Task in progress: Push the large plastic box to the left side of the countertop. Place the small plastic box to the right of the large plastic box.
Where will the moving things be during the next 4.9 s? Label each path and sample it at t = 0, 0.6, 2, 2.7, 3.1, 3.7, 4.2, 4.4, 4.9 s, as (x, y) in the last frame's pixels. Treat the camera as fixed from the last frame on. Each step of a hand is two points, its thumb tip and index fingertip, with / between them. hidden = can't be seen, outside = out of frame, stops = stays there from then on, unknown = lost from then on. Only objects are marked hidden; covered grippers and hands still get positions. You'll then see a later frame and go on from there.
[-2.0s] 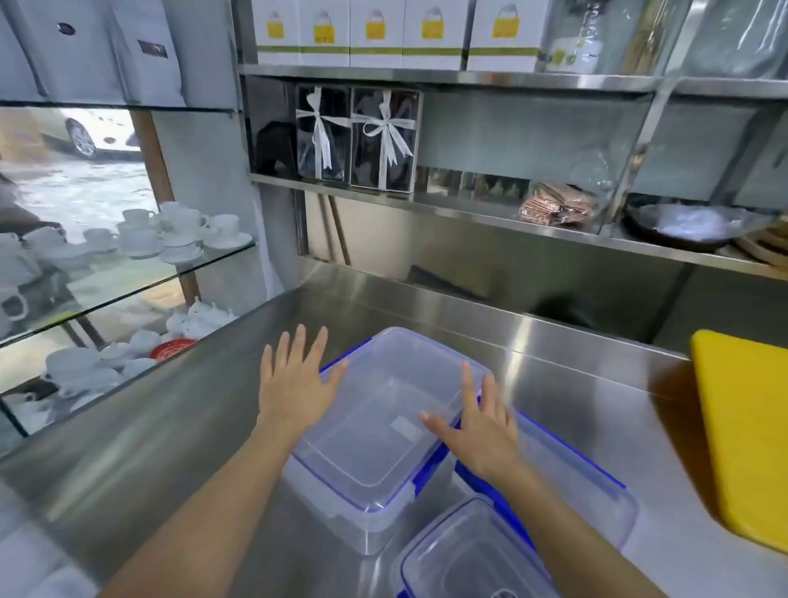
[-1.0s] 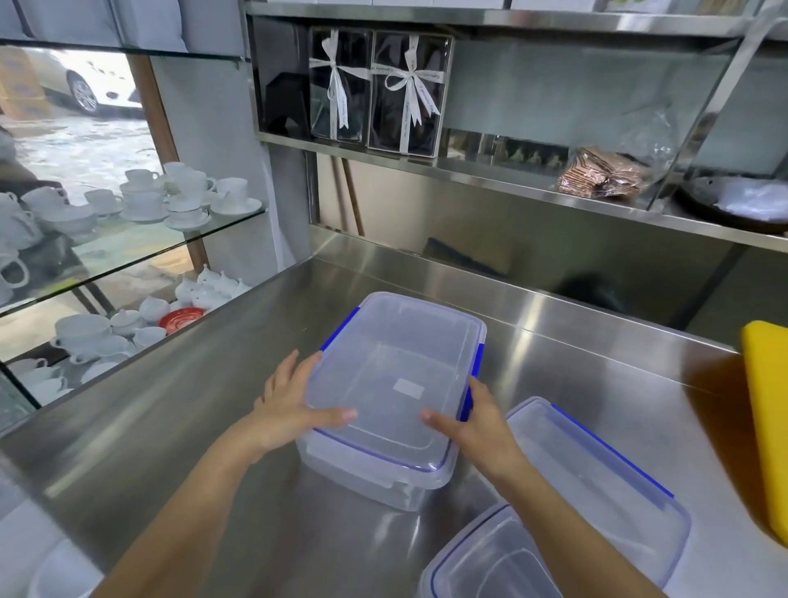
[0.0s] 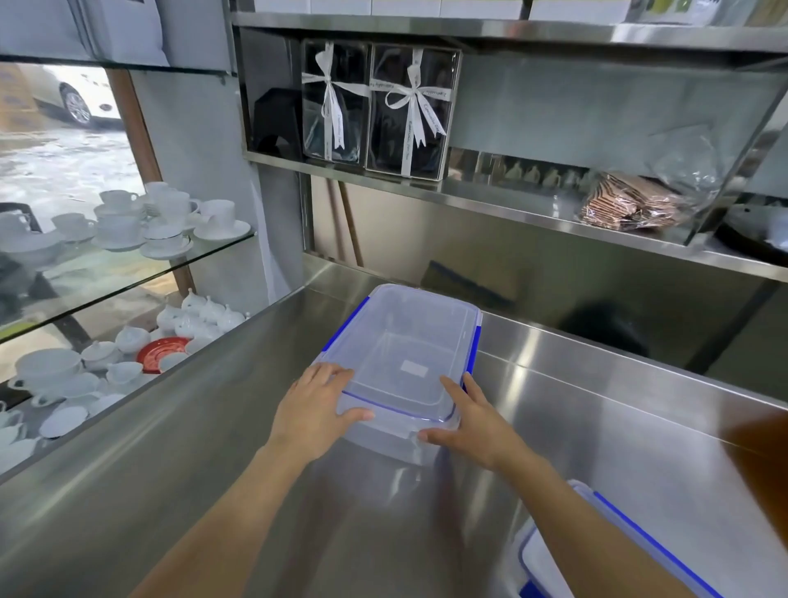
small clear plastic box with blue clips: (622, 561) (622, 561) (584, 545) (574, 518) (549, 447) (556, 397) (561, 399) (564, 408) (564, 408)
left hand: (377, 412)/(353, 368) (366, 397)/(351, 357) outside/(554, 495) (572, 597)/(549, 499) (506, 497)/(503, 488) (514, 464)/(513, 401) (517, 450)/(507, 402) (535, 514)/(517, 454) outside
right hand: (418, 430)/(442, 368) (433, 418)/(456, 369) (631, 519)/(663, 524) outside/(623, 502) (564, 521)/(588, 453) (564, 440)/(588, 400) (575, 452)/(593, 413) (593, 486)/(604, 444) outside

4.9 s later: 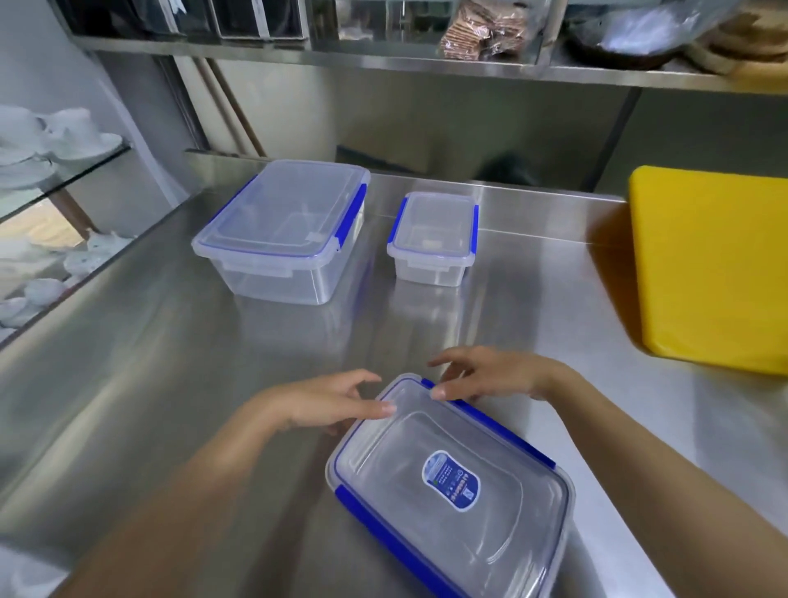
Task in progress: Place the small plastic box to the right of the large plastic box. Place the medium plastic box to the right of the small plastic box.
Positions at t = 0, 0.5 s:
medium clear plastic box with blue label: (449, 487) (448, 455)
left hand: (399, 414)/(390, 382) (412, 381)/(399, 367)

